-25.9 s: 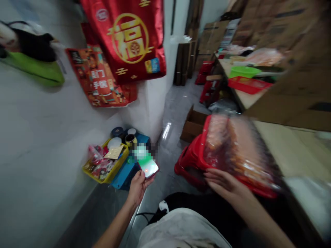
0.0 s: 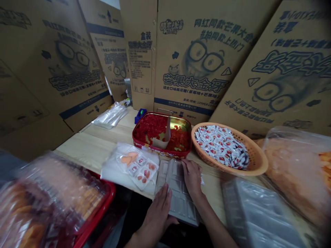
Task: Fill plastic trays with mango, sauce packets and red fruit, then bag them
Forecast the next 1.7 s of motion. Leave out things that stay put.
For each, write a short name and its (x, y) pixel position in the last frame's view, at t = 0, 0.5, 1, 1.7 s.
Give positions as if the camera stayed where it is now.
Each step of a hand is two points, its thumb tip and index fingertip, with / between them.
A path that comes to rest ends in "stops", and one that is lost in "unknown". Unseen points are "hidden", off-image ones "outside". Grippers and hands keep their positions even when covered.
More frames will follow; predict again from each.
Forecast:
stack of empty clear plastic trays: (177, 191) (164, 192) (172, 187) (173, 190)
left hand: (172, 222)/(171, 191) (142, 183)/(133, 170) (126, 173)/(115, 167) (130, 174)/(119, 166)
right hand: (183, 163)/(180, 160) (155, 157)/(157, 147) (170, 162)/(172, 156) (137, 162)/(139, 160)

